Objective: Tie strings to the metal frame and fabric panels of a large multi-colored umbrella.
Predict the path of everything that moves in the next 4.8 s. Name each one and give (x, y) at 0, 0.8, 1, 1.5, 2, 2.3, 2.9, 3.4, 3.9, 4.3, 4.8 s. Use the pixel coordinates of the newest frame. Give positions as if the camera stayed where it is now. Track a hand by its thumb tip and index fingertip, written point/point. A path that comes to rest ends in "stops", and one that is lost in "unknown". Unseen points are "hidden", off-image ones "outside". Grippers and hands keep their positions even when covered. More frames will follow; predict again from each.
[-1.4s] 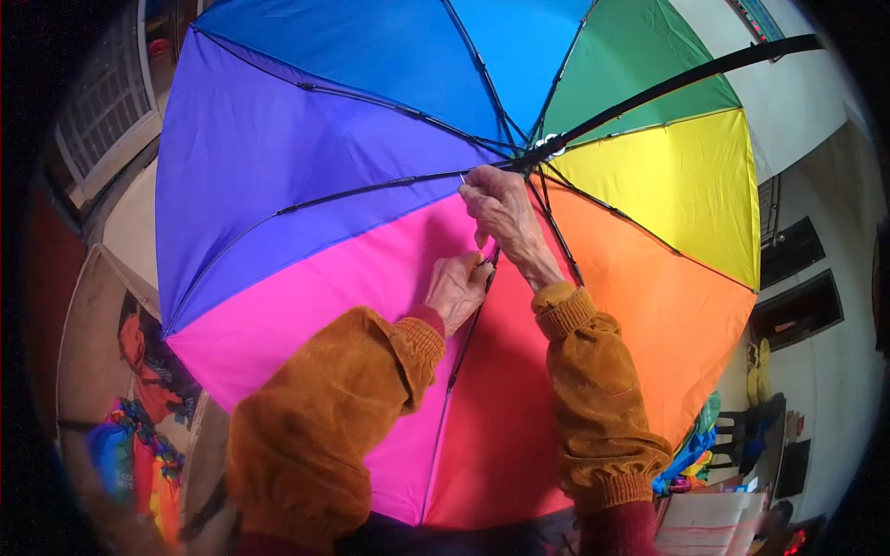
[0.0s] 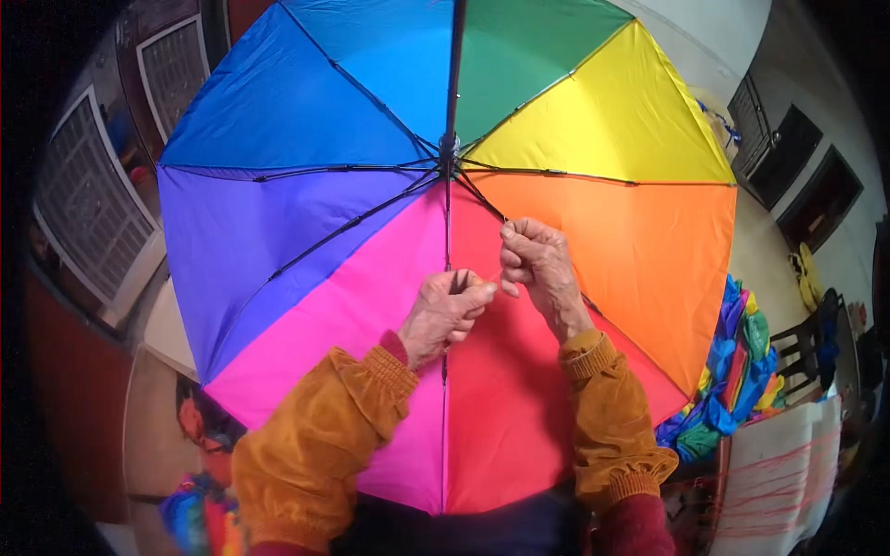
large rainbow umbrella: (449, 174) (447, 173) (444, 177) (457, 217) (467, 275) (491, 260) (477, 258) (493, 248) (494, 151) (484, 147) (453, 144)
small metal thread snips: (459, 284) (411, 296) (401, 298) (380, 303) hidden hidden hidden (429, 329) hidden hidden hidden
sewing needle with thread: (506, 221) (456, 278) (447, 289) hidden hidden hidden hidden hidden hidden hidden hidden
left hand: (493, 288)/(484, 297) (278, 284)/(269, 274) (281, 283)/(273, 280) (403, 305)/(397, 317) (431, 313)/(418, 328) (472, 335)/(451, 339) (390, 311)/(387, 320) (452, 338)/(440, 347) (500, 352)/(494, 356) (490, 350)/(497, 354) (462, 332)/(462, 340)
right hand: (507, 230)/(506, 241) (451, 295)/(447, 302) (452, 289)/(449, 298) (539, 252)/(540, 251) (466, 323)/(459, 323) (481, 274)/(472, 271) (439, 330)/(439, 328) (468, 383)/(471, 378) (540, 302)/(537, 305) (512, 304)/(510, 309) (492, 311)/(491, 322)

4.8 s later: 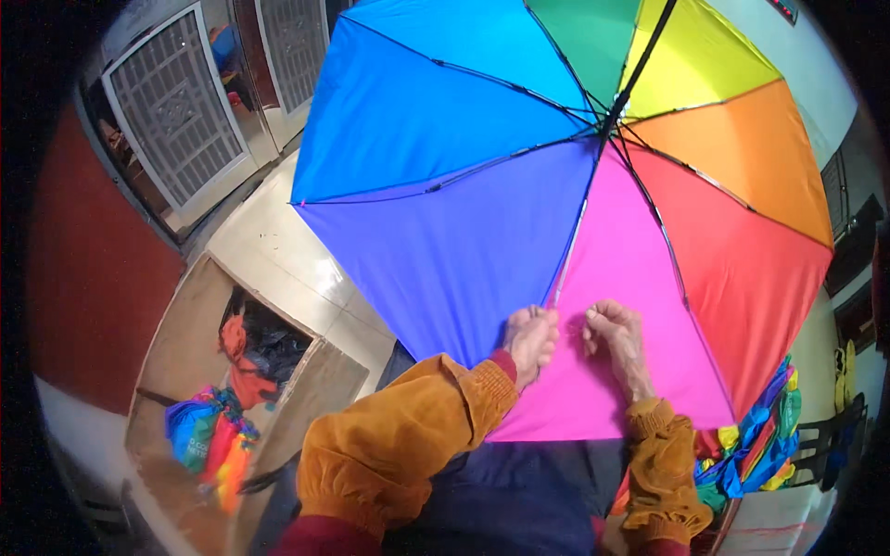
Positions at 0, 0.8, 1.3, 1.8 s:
large rainbow umbrella: (602, 145) (594, 162) (605, 176) (604, 180)
small metal thread snips: hidden hidden (534, 313) (523, 334)
right hand: (591, 308)/(588, 318) (564, 329)/(563, 333) (572, 323)/(568, 325) (574, 330)/(566, 326)

